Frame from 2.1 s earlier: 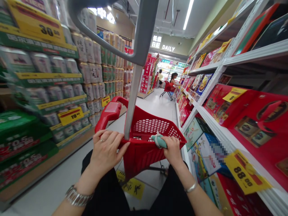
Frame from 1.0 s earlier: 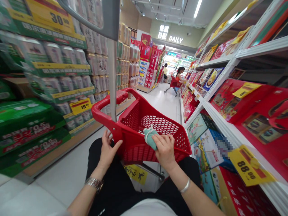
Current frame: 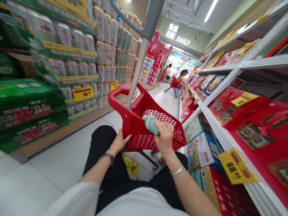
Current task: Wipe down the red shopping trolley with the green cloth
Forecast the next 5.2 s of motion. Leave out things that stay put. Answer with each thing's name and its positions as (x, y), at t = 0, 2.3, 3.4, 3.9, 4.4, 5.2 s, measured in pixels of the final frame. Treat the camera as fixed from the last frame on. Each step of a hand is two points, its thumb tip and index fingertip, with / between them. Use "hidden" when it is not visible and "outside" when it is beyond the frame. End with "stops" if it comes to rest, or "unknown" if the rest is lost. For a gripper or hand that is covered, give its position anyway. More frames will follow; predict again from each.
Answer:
red shopping trolley: (148, 121) (142, 122) (142, 121) (143, 121) (142, 121) (143, 118)
green cloth: (151, 124) (159, 130) (158, 131) (159, 131) (158, 131) (137, 116)
right hand: (158, 130)/(152, 122) (164, 134)/(159, 129) (164, 135)/(158, 129) (163, 136)/(158, 129) (163, 135)/(158, 130) (141, 121)/(137, 116)

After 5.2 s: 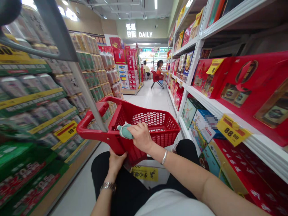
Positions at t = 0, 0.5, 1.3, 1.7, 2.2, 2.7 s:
green cloth: (126, 131) (159, 133) (145, 128) (116, 133) (148, 132) (173, 132)
right hand: (132, 133)/(126, 131) (166, 137)/(158, 133) (152, 132)/(146, 127) (125, 136)/(117, 133) (156, 135)/(149, 132) (179, 135)/(173, 130)

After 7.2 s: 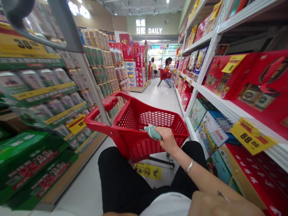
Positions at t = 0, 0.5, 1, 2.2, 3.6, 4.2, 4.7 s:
green cloth: (153, 132) (160, 132) (175, 131) (133, 128) (133, 129) (132, 129) (155, 129)
right hand: (161, 136)/(153, 130) (168, 136)/(160, 130) (182, 135)/(175, 129) (141, 132)/(134, 127) (142, 132)/(133, 127) (141, 132)/(132, 127) (164, 134)/(155, 127)

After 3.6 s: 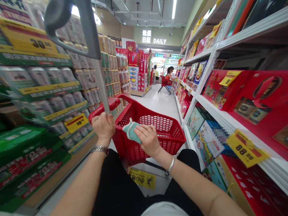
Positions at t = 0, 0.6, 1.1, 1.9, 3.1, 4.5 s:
green cloth: (132, 131) (130, 132) (153, 134) (182, 132) (163, 133) (160, 138)
left hand: (110, 115)/(109, 119) (110, 115)/(109, 120) (112, 115)/(111, 119) (118, 113)/(117, 117) (117, 112)/(116, 115) (116, 108)/(112, 110)
right hand: (141, 135)/(132, 130) (139, 136)/(130, 130) (162, 140)/(154, 132) (187, 136)/(181, 130) (170, 139)/(163, 130) (161, 143)/(157, 143)

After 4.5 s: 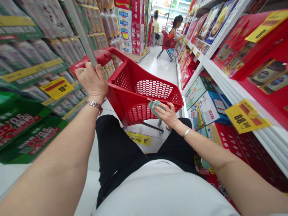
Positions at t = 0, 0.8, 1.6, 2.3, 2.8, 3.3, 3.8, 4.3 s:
green cloth: (156, 107) (154, 97) (153, 102) (176, 107) (134, 91) (122, 94) (139, 99) (165, 104)
left hand: (98, 66)/(94, 69) (101, 68)/(95, 71) (86, 67)/(79, 68) (90, 70)/(85, 72) (90, 72)/(86, 76) (92, 73)/(85, 78) (95, 79)/(87, 86) (95, 79)/(88, 86)
right hand: (157, 112)/(153, 112) (160, 101)/(154, 94) (158, 107)/(152, 101) (181, 114)/(176, 105) (141, 99)/(134, 89) (130, 100)/(123, 93) (146, 104)/(138, 97) (172, 108)/(165, 102)

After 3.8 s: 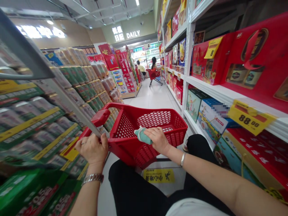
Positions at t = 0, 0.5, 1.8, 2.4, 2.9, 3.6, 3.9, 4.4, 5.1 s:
red shopping trolley: (140, 133) (138, 133) (142, 133) (140, 134) (141, 136) (142, 131) (142, 127) (143, 119) (144, 119)
green cloth: (143, 135) (169, 130) (124, 139) (145, 134) (163, 129) (174, 118) (161, 117) (131, 124) (145, 120)
left hand: (104, 134)/(99, 142) (104, 134)/(100, 142) (107, 134)/(105, 141) (107, 134)/(105, 141) (108, 133)/(106, 140) (116, 128)/(113, 134) (117, 123)/(115, 129) (102, 114)/(103, 119) (112, 115)/(106, 108)
right hand: (151, 137)/(142, 133) (177, 131)/(168, 127) (131, 142)/(122, 135) (153, 137)/(144, 132) (172, 131)/(162, 127) (181, 121)/(173, 116) (164, 118)/(161, 112) (137, 127)/(130, 121) (149, 122)/(143, 119)

